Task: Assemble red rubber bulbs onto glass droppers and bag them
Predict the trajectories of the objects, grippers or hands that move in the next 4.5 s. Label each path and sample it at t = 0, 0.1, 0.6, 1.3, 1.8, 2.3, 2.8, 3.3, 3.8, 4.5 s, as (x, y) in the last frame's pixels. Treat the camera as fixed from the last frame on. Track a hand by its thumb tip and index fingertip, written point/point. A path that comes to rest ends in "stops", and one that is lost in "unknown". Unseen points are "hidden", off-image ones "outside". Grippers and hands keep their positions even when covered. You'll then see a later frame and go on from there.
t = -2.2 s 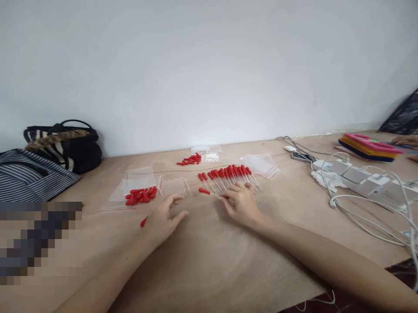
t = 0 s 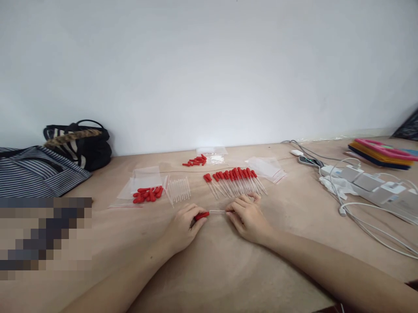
red rubber bulb: (202, 216) (202, 216) (201, 214) (202, 221) (202, 223) (202, 222) (209, 191) (214, 177) hidden hidden
clear glass dropper tube: (219, 211) (217, 212) (216, 214) (216, 218) (216, 220) (215, 218) (219, 198) hidden hidden hidden
red rubber bulb: hidden hidden hidden hidden hidden hidden hidden hidden (154, 194) (201, 217)
clear glass dropper tube: hidden hidden hidden hidden hidden hidden (189, 186) (189, 186) (196, 186) (209, 187)
left hand: (205, 217)/(208, 217) (205, 217)/(207, 218) (205, 215)/(208, 215) (208, 221)/(209, 225) (209, 222)/(209, 227) (210, 223)/(211, 221) (194, 209)/(193, 200) (158, 197)/(154, 193) (161, 193)/(155, 195) (194, 217)/(196, 218)
right hand: (229, 212)/(227, 215) (228, 213)/(227, 217) (225, 218)/(215, 215) (227, 218)/(215, 218) (221, 220)/(214, 220) (219, 218)/(213, 218) (221, 199)/(223, 205) (217, 180)/(220, 183) (188, 186)/(193, 185) (215, 192)/(218, 195)

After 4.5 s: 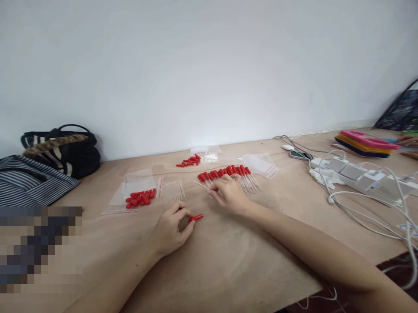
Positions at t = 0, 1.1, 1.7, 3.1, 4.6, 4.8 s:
red rubber bulb: (197, 217) (197, 214) (198, 218) (199, 218) (210, 176) hidden
clear glass dropper tube: (204, 187) (212, 210) (211, 215) (212, 216) hidden hidden
left hand: (190, 218)/(192, 219) (200, 215)/(202, 214) (202, 220)/(204, 217) (203, 221)/(201, 221) (150, 200)/(145, 197) (149, 197)/(142, 195)
right hand: (210, 192)/(213, 194) (220, 212)/(216, 213) (224, 215)/(214, 218) (218, 216)/(216, 218) (214, 182)/(216, 184) (204, 182)/(205, 183)

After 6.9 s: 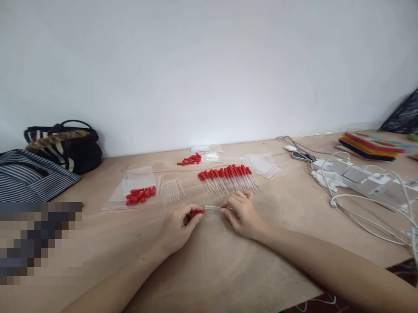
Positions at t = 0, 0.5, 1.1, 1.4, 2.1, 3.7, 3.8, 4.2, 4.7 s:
red rubber bulb: (197, 213) (195, 210) (196, 215) (197, 220) (196, 222) (211, 174) hidden hidden hidden
clear glass dropper tube: (214, 208) (211, 209) (211, 214) (212, 217) (211, 218) hidden hidden hidden hidden
red rubber bulb: hidden hidden hidden hidden hidden hidden hidden (143, 195) (156, 196)
clear glass dropper tube: (181, 186) (181, 186) (181, 186) (181, 186) (181, 186) (181, 186) (181, 186) (184, 183) (188, 180)
left hand: (200, 215)/(202, 213) (200, 211)/(202, 211) (201, 218)/(203, 214) (203, 221)/(205, 219) (206, 223)/(206, 220) (154, 193)/(148, 189) (153, 194)/(146, 193) (147, 194)/(143, 195) (147, 191)/(142, 193)
right hand: (224, 209)/(223, 211) (221, 212)/(214, 210) (225, 217)/(212, 216) (226, 215)/(211, 216) (220, 218)/(210, 218) (212, 180)/(213, 180) (210, 179)/(211, 179) (181, 189)/(185, 187) (198, 185)/(199, 184)

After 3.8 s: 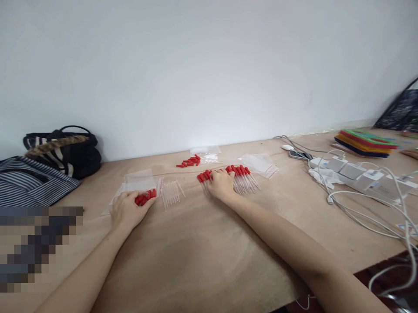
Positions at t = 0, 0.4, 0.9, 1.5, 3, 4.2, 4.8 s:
red rubber bulb: hidden (144, 198) (157, 198) (162, 201) (197, 215) (196, 223) (220, 176)
clear glass dropper tube: (181, 189) (184, 186) (188, 182) (221, 211) (211, 213) (211, 218) hidden
left hand: (154, 196)/(147, 195) (148, 197)/(143, 198) (148, 193)/(143, 195) (164, 201)/(159, 206) (200, 215)/(205, 215) (204, 222)/(205, 223) (163, 200)/(160, 197)
right hand: (210, 180)/(211, 180) (181, 190)/(185, 188) (197, 187)/(199, 185) (233, 209)/(235, 210) (220, 216)/(215, 216) (218, 217)/(211, 221) (222, 183)/(223, 189)

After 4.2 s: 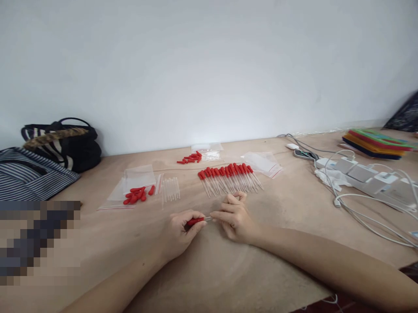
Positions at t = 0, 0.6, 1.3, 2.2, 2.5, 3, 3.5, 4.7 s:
red rubber bulb: (195, 222) (221, 174) hidden hidden hidden hidden hidden hidden
red rubber bulb: (152, 190) (152, 190) (150, 190) (151, 187) (192, 215) (197, 221) (194, 213) (194, 221)
clear glass dropper tube: hidden hidden (178, 187) (177, 180) (208, 186) (219, 209) (210, 212) (211, 219)
left hand: (203, 221)/(205, 222) (162, 197)/(159, 193) (152, 193)/(146, 192) (151, 190)/(148, 190) (187, 216)/(188, 216) (200, 221)/(204, 221) (198, 214)/(200, 215) (202, 222)/(207, 220)
right hand: (218, 217)/(211, 220) (223, 181)/(224, 187) (220, 177)/(223, 177) (178, 186)/(181, 186) (215, 189)/(214, 191) (229, 212)/(224, 213) (222, 216)/(215, 217) (224, 220)/(210, 218)

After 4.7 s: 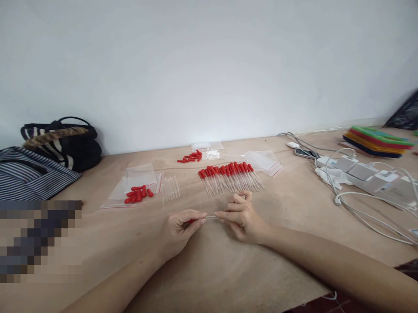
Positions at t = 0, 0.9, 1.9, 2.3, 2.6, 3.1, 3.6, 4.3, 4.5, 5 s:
red rubber bulb: (195, 220) (195, 220) (227, 176) hidden hidden hidden hidden hidden hidden hidden
red rubber bulb: hidden hidden hidden hidden (141, 194) (144, 194) (187, 208) (198, 211) (197, 210) (195, 207)
clear glass dropper tube: (176, 185) (176, 185) (176, 185) (176, 185) (183, 188) (197, 193) (212, 198) (214, 206) (212, 207) (210, 205)
left hand: (203, 220)/(208, 219) (206, 222)/(204, 220) (150, 195)/(152, 192) (148, 194)/(144, 188) (149, 191)/(144, 191) (153, 193)/(147, 194) (184, 211)/(188, 210) (202, 214)/(206, 211) (201, 211)/(204, 211) (200, 210)/(204, 208)
right hand: (225, 219)/(211, 216) (223, 217)/(217, 221) (226, 178)/(225, 181) (206, 179)/(206, 180) (177, 184)/(183, 184) (173, 185)/(178, 184) (225, 201)/(216, 198) (224, 210)/(217, 209) stops

